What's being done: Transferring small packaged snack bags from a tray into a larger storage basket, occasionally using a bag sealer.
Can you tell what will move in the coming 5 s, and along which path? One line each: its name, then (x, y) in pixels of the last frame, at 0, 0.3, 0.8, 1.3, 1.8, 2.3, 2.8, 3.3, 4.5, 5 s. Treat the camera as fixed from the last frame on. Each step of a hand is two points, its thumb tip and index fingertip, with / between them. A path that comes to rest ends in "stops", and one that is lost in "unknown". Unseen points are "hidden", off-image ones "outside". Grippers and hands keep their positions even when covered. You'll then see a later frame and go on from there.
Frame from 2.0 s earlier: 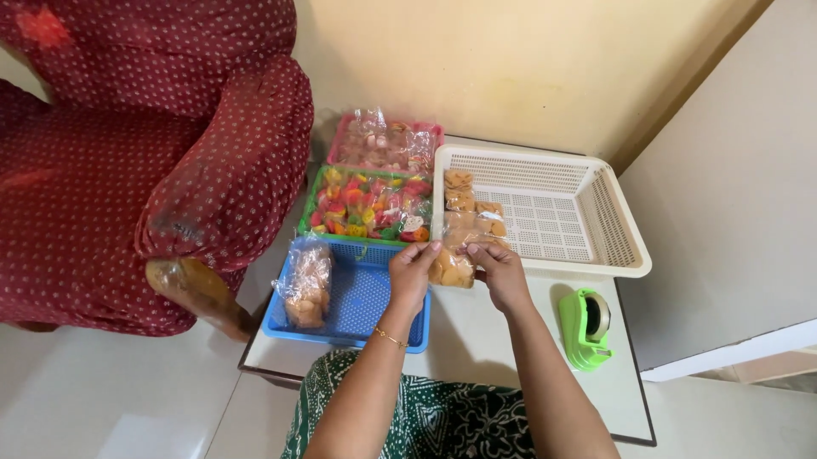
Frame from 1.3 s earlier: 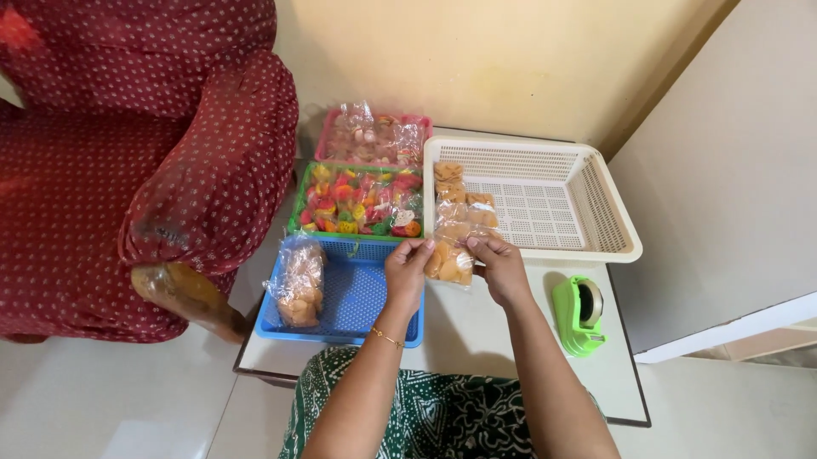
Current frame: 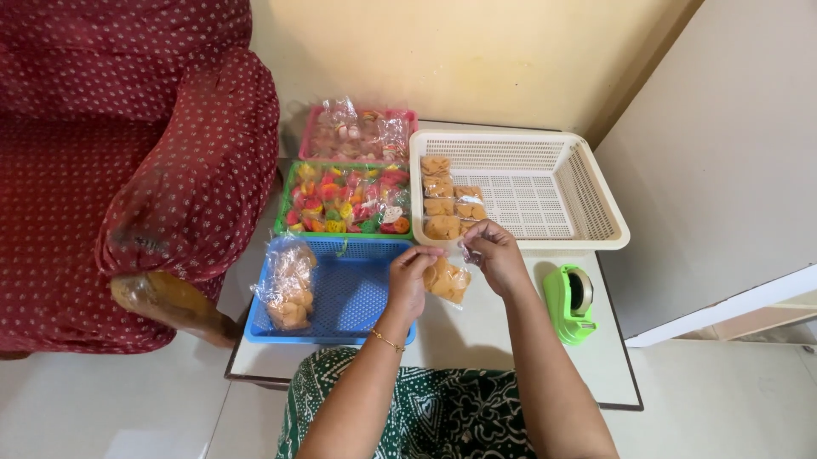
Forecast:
clear bag of tan snacks: (448, 277) (451, 275) (451, 269) (442, 261) (438, 265) (436, 267) (436, 265) (437, 258) (449, 259) (447, 262)
left hand: (439, 253)/(440, 247) (445, 249)/(436, 247) (450, 247)/(444, 246) (437, 238)/(433, 239) (441, 233)/(434, 231) (433, 234)/(432, 227) (427, 226)/(430, 220) (438, 229)/(435, 230) (452, 236)/(449, 230) (447, 239)/(446, 229)
right hand: (463, 241)/(464, 236) (463, 242)/(467, 238) (471, 221)/(465, 219) (449, 240)/(454, 244) (439, 240)/(440, 241) (438, 244)/(440, 236) (443, 245)/(437, 236) (444, 247)/(441, 233) (454, 242)/(456, 238) (452, 241)/(452, 231)

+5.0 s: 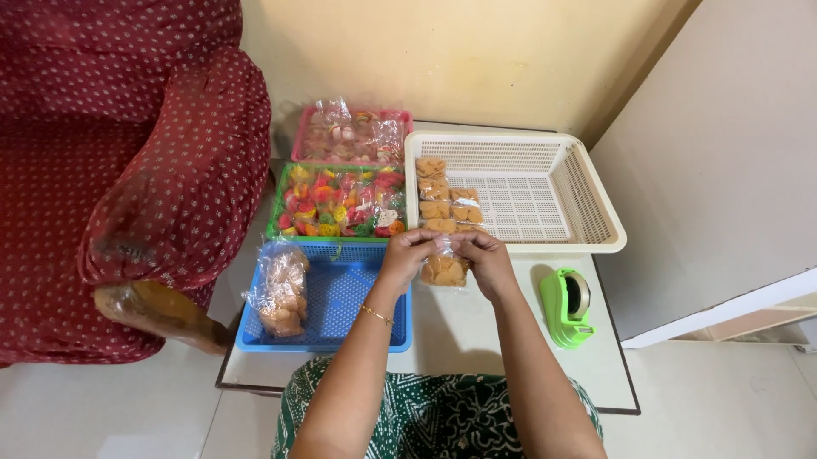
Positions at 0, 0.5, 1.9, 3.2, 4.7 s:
clear bag of tan snacks: (444, 268) (447, 268) (445, 265) (447, 260) (446, 246)
left hand: (444, 244)/(443, 233) (442, 243)/(446, 232) (442, 239)/(444, 223) (440, 243)/(444, 232) (442, 228)/(435, 217)

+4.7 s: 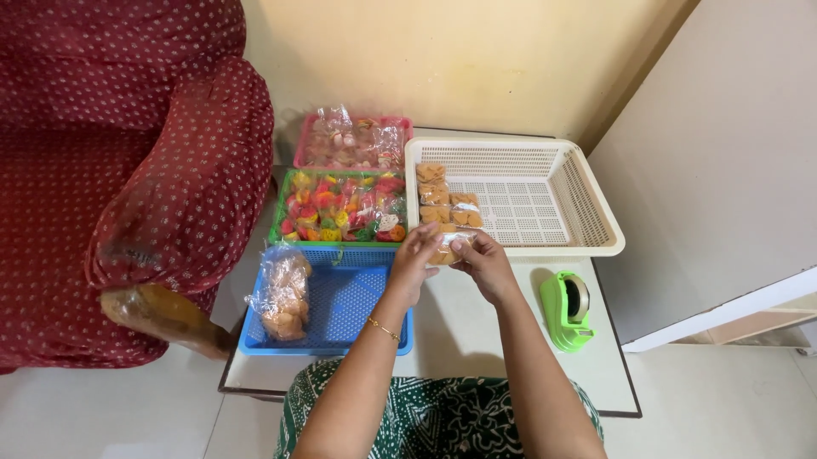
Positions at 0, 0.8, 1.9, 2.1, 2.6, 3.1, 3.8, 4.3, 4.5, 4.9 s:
clear bag of tan snacks: (447, 250) (448, 250) (446, 253) (448, 254) (448, 253) (458, 255) (468, 264) stops
left hand: (443, 232)/(436, 222) (452, 247)/(443, 235) (438, 225)/(437, 231) (442, 237)/(439, 237) (447, 241)/(441, 240) (455, 247)/(449, 248) (467, 252)/(460, 251) stops
right hand: (453, 244)/(454, 234) (466, 235)/(465, 231) (453, 242)/(460, 246) (449, 243)/(458, 245) (452, 244)/(457, 243) (567, 257)/(568, 262) (580, 319)/(591, 325) (585, 333)/(588, 335) (582, 339)/(583, 339) (580, 339)/(585, 339)

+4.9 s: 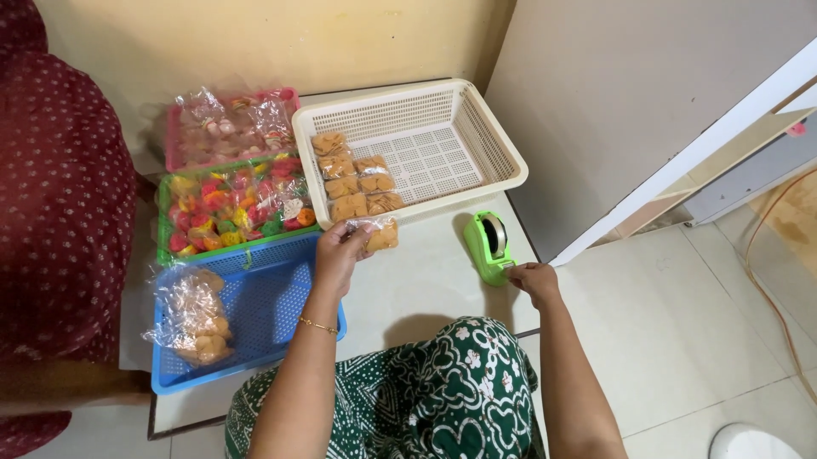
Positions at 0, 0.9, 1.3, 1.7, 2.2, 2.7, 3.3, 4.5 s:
clear bag of tan snacks: (375, 233) (371, 231) (367, 219) (367, 220) (348, 217) (349, 215) (359, 214) (341, 220)
left hand: (371, 224)/(366, 219) (369, 224)/(363, 222) (367, 221)/(358, 211) (366, 224)/(358, 209) (347, 216)/(340, 204) (339, 214)/(339, 208) (357, 220)/(345, 209) (348, 230)/(320, 216)
right hand: (507, 273)/(511, 272) (412, 238)/(415, 227) (376, 227)/(387, 196) (370, 222)/(387, 199) (362, 221)/(383, 194) (346, 238)/(367, 209) (353, 230)/(359, 208) (351, 234)/(366, 223)

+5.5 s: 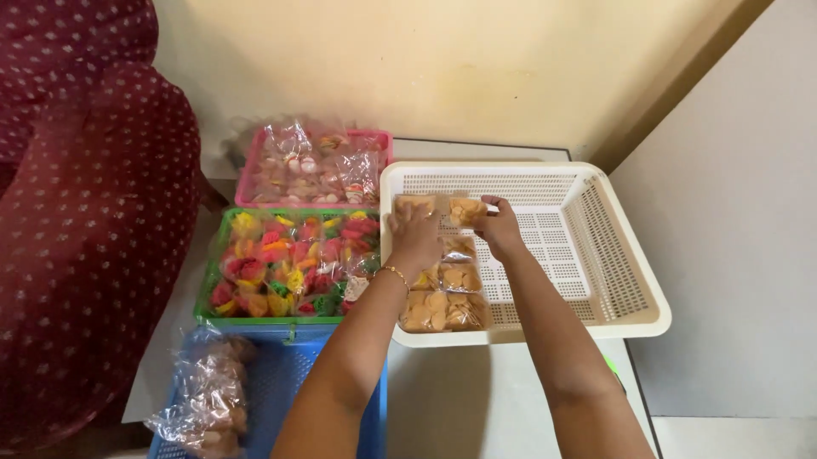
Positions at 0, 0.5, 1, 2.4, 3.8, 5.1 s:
clear bag of tan snacks: (198, 431) (198, 431) (198, 431) (202, 439) (424, 406) (428, 408)
left hand: (440, 241)/(440, 214) (447, 233)/(449, 225) (448, 233)/(446, 230) (146, 433)/(156, 419) (411, 385)/(402, 362) (433, 380)/(425, 366)
right hand: (470, 219)/(483, 199) (462, 228)/(471, 210) (465, 222)/(470, 215) (221, 401)/(221, 392) (440, 373)/(433, 370) (447, 366)/(446, 350)

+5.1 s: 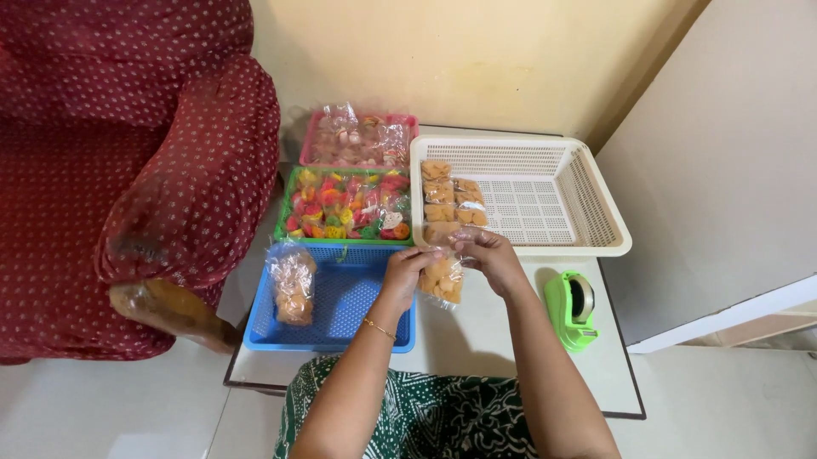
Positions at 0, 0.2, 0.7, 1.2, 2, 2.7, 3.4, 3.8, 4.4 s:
left hand: (445, 253)/(440, 249) (448, 258)/(444, 251) (444, 257)/(446, 247) (453, 253)/(447, 251) (435, 243)/(432, 243) (424, 248)/(421, 243) (432, 243)/(430, 241) stops
right hand: (455, 245)/(454, 237) (458, 253)/(456, 242) (460, 248)/(461, 243) (460, 247)/(464, 235) (447, 246)/(447, 246) (452, 240)/(451, 241) (443, 247)/(443, 246) (447, 241)/(445, 241) (440, 252)/(443, 252)

